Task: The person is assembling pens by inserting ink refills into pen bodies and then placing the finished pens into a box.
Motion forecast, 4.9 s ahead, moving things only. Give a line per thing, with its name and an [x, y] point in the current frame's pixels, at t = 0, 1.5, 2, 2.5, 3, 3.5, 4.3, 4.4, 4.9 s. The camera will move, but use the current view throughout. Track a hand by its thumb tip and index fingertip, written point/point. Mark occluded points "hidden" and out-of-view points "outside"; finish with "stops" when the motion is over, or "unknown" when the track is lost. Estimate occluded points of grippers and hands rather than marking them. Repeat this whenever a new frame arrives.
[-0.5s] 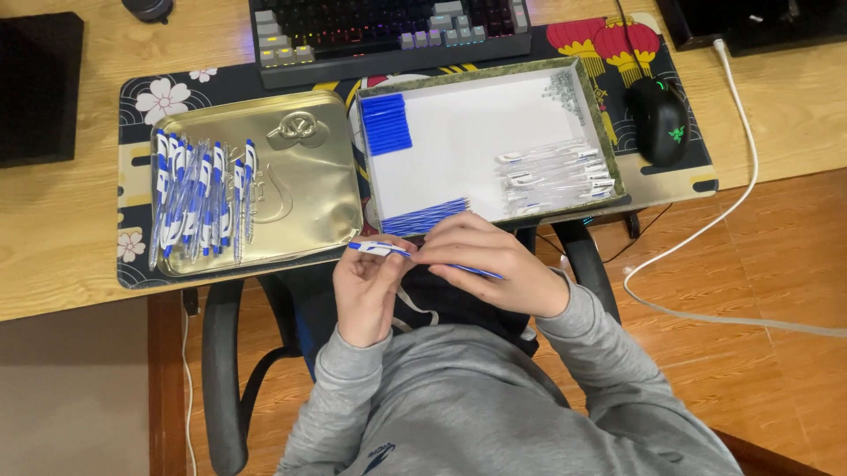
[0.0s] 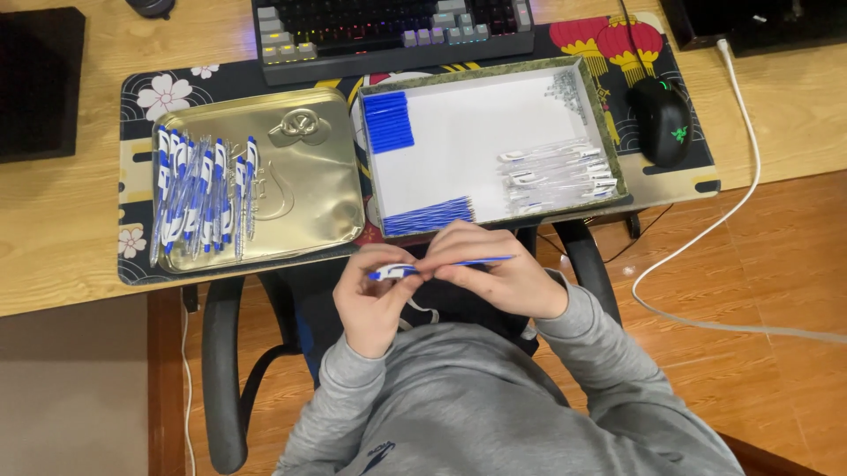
clear pen barrel with white clip: [416, 268] [459, 267] [460, 270] [464, 272] [426, 272] [414, 210] [488, 120] [472, 148] [560, 64]
thin blue ink refill: [474, 262] [448, 86] [392, 87] [411, 99] [432, 153] [466, 142] [534, 121] [503, 150] [576, 56]
thin blue ink refill: hidden hidden hidden hidden hidden hidden [407, 197] [407, 198] [422, 205]
blue pen plunger: [380, 275] [413, 85] [380, 98] stops
small metal spring: hidden hidden hidden hidden hidden hidden [431, 159] [432, 160] [516, 76]
left hand: [418, 271]/[396, 259] [458, 278]/[462, 269] [458, 281]/[460, 268] [459, 282]/[465, 268] [423, 266]/[425, 229] [366, 234]/[367, 216] [379, 239]/[386, 230] [379, 239]/[385, 229] [381, 228]/[381, 216]
right hand: [433, 269]/[417, 269] [430, 91]/[433, 84] [392, 97]/[395, 95] [422, 100]/[421, 102] [416, 165]/[413, 171] [433, 207]/[416, 194] [480, 105]/[471, 110] [442, 147]/[431, 146] [522, 67]/[524, 71]

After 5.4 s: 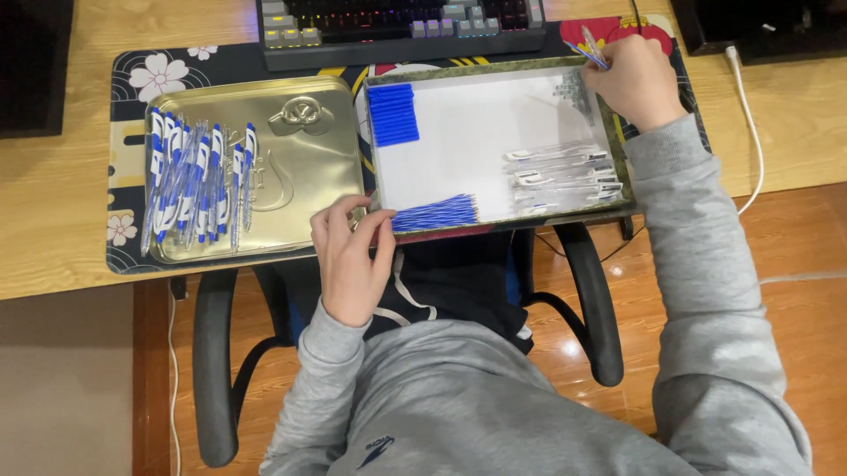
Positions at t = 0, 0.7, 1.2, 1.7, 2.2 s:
clear pen barrel with white clip: [597, 56] [596, 69] [560, 119] [555, 148] [558, 153]
thin blue ink refill: [593, 58] [599, 70] [576, 102] [558, 122] [561, 121]
left hand: [386, 221]/[391, 212] [381, 223]/[387, 212] [379, 224]/[384, 214] [376, 223]/[381, 212] [292, 209]/[297, 200]
right hand: [593, 68]/[617, 90] [597, 80]/[584, 59] [556, 125]/[559, 124] [547, 150]/[549, 150] [549, 143]/[555, 145]

